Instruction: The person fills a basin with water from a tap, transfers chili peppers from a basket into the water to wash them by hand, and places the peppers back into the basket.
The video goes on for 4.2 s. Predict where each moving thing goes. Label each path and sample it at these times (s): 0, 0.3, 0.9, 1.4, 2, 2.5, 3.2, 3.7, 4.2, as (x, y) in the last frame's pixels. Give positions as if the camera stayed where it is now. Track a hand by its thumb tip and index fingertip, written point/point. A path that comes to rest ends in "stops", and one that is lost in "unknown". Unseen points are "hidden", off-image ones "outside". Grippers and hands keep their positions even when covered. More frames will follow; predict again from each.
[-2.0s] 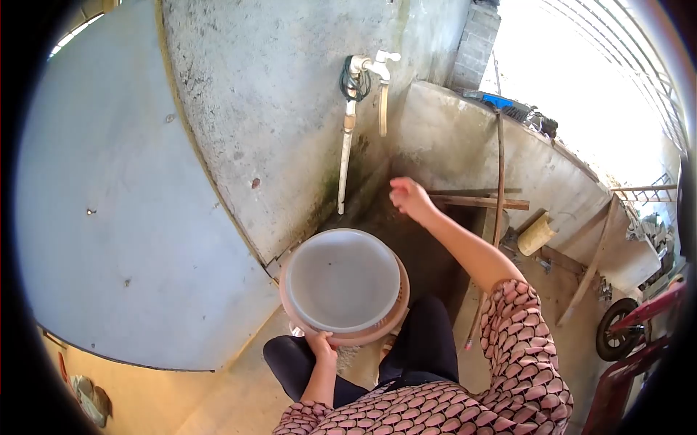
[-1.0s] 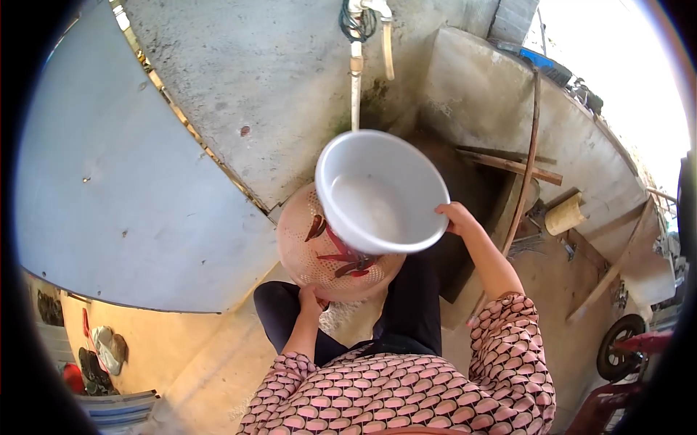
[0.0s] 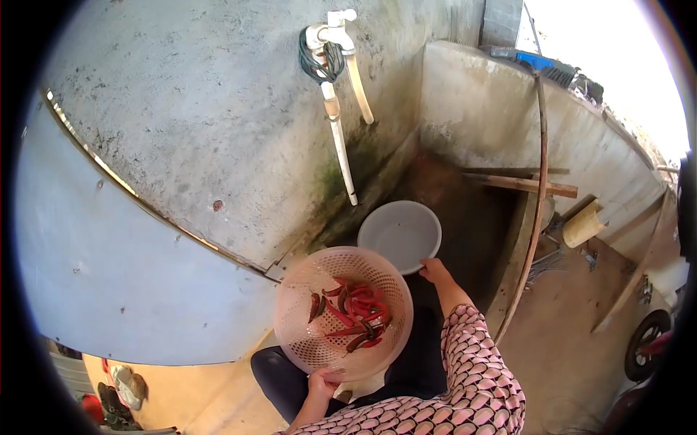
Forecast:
grey plastic basin: (400, 236) (406, 245) (406, 245) (406, 245) (406, 245) (406, 245) (406, 245) (407, 241) (434, 233)
pink plastic basket: (343, 313) (343, 312) (344, 313) (333, 319) (317, 323) (330, 321) stops
bunch of red chili peppers: (353, 313) (353, 312) (353, 312) (343, 322) (327, 322) (335, 321) stops
left hand: (327, 369)/(329, 365) (328, 368)/(331, 364) (327, 368)/(330, 363) (313, 373)/(314, 372) (279, 381)/(282, 375) (312, 374)/(309, 374) stops
right hand: (421, 262)/(421, 261) (420, 183)/(425, 167) (313, 28)/outside (324, 42)/(344, 9) (330, 47)/(339, 11) (328, 52)/(351, 23) (422, 267)/(420, 272) (417, 266)/(416, 270) (442, 274)/(445, 273)

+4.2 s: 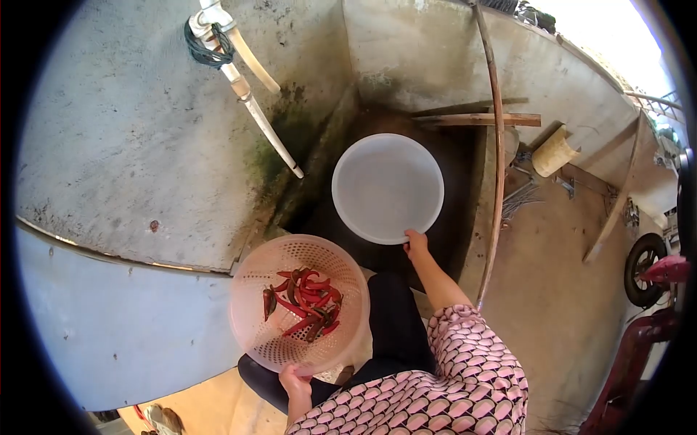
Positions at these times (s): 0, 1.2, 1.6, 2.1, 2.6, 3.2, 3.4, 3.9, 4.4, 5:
grey plastic basin: (388, 188) (416, 128) (401, 159) (367, 202) (350, 211) stops
pink plastic basket: (300, 304) (297, 307) (296, 306) (298, 304) (298, 305) (295, 301) (294, 298) (288, 298) (284, 298) (280, 295)
bunch of red chili peppers: (307, 302) (299, 311) (301, 309) (308, 302) (307, 301) (301, 303) (296, 301) (297, 297) (304, 278) (287, 280)
left hand: (295, 366)/(293, 366) (295, 363)/(298, 361) (293, 362)/(295, 360) (294, 365)/(295, 364) (293, 367)/(292, 365) (289, 360)/(266, 349) (285, 352)/(267, 340) (279, 351)/(262, 338) stops
right hand: (405, 231)/(410, 228) (471, 119)/(458, 95) (457, 173)/(457, 170) (394, 234)/(400, 226) (369, 235)/(370, 230) (370, 247)/(366, 240) (321, 295)/(312, 269) (311, 309)/(305, 284) (326, 225)/(327, 209) (302, 287)/(285, 274)

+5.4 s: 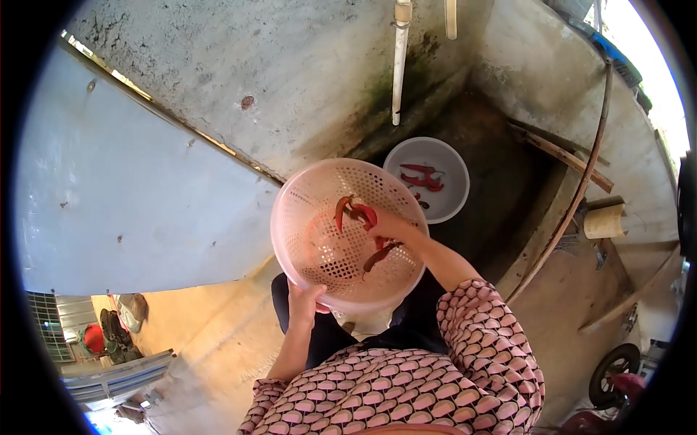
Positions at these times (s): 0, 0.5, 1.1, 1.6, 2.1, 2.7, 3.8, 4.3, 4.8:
pink plastic basket: (350, 235) (351, 236) (350, 236) (347, 234) (355, 226) (357, 227) (340, 245) (355, 209) (359, 240)
bunch of red chili peppers: (365, 224) (391, 212) (429, 184) stops
left hand: (321, 287)/(305, 268) (321, 288)/(304, 268) (322, 288)/(304, 269) (321, 286)/(305, 269) (328, 281)/(310, 262) (329, 283)/(312, 265) (277, 286)/(270, 271) (238, 331)/(202, 294) (361, 345)/(344, 294)
right hand: (370, 232)/(367, 211) (393, 218)/(382, 202) (383, 223)/(386, 199) (349, 221)/(358, 220) (413, 188)/(421, 174) (394, 236)/(385, 222) (367, 323)/(363, 312) (443, 234)/(429, 226) (451, 251)/(437, 239)

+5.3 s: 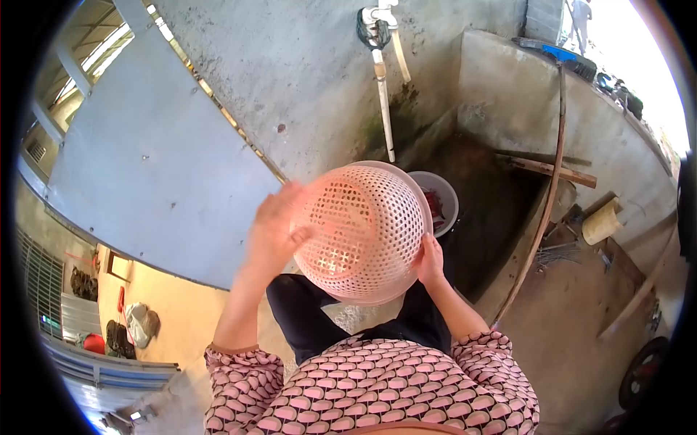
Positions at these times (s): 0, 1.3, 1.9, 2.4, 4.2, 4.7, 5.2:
pink plastic basket: (360, 232) (385, 220) (425, 177) (415, 190) (405, 177) stops
left hand: (321, 242)/(308, 201) (213, 277)/(212, 290) (373, 227)/(370, 210) (412, 225)/(414, 215) unknown
right hand: (425, 235)/(418, 239) (423, 298)/(421, 296) (424, 204)/(425, 201) (417, 218)/(418, 204) unknown

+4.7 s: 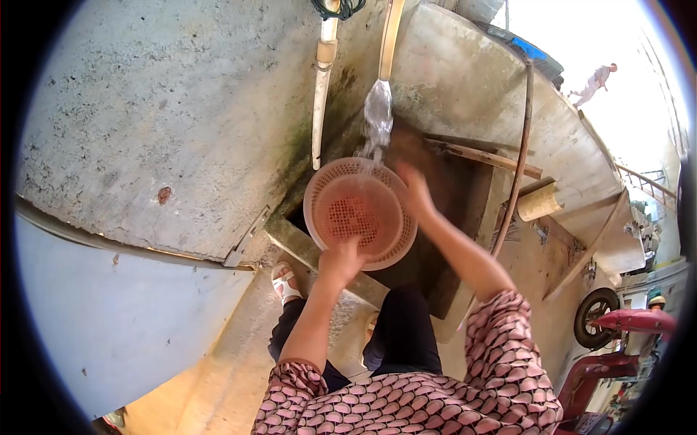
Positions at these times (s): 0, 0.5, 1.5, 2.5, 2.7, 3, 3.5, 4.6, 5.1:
pink plastic basket: (360, 213) (360, 213) (384, 197) (394, 191) (357, 205) (362, 199) (359, 216) stops
left hand: (368, 257)/(358, 237) (346, 230)/(334, 222) (339, 226)/(334, 221) stops
right hand: (396, 184)/(400, 166) (400, 260)/(400, 255) (407, 245)/(409, 240) (408, 241)/(412, 239) (399, 245)/(402, 247) (392, 245)/(393, 246) (421, 206)/(432, 197) unknown

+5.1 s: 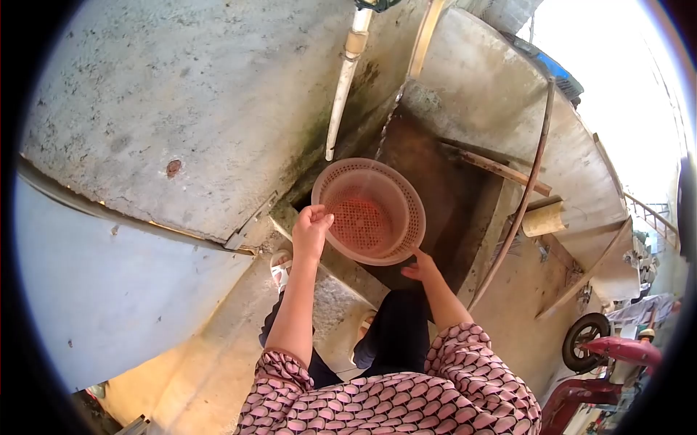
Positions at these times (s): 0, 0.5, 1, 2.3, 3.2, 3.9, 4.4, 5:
grey plastic basin: (365, 213) (365, 213) hidden (392, 238) (410, 255) stops
pink plastic basket: (368, 211) (394, 200) (394, 193) (337, 214) (321, 225) (324, 227) (326, 225) (330, 225)
bunch of red chili peppers: (360, 231) (360, 231) (360, 231) (360, 231) (401, 247) stops
left hand: (329, 214)/(323, 208) (335, 206)/(323, 199) (341, 218)/(325, 204) (283, 235)/(277, 220) (280, 240)/(267, 227) (282, 244)/(269, 224) (284, 242)/(275, 222) (289, 244)/(278, 222)
right hand: (409, 246)/(424, 250) (418, 258)/(417, 258) (425, 255)/(424, 243) (420, 261)/(422, 267) (385, 259)/(403, 244) (394, 242)/(410, 228) (402, 258)/(409, 246) (391, 260)/(394, 256)

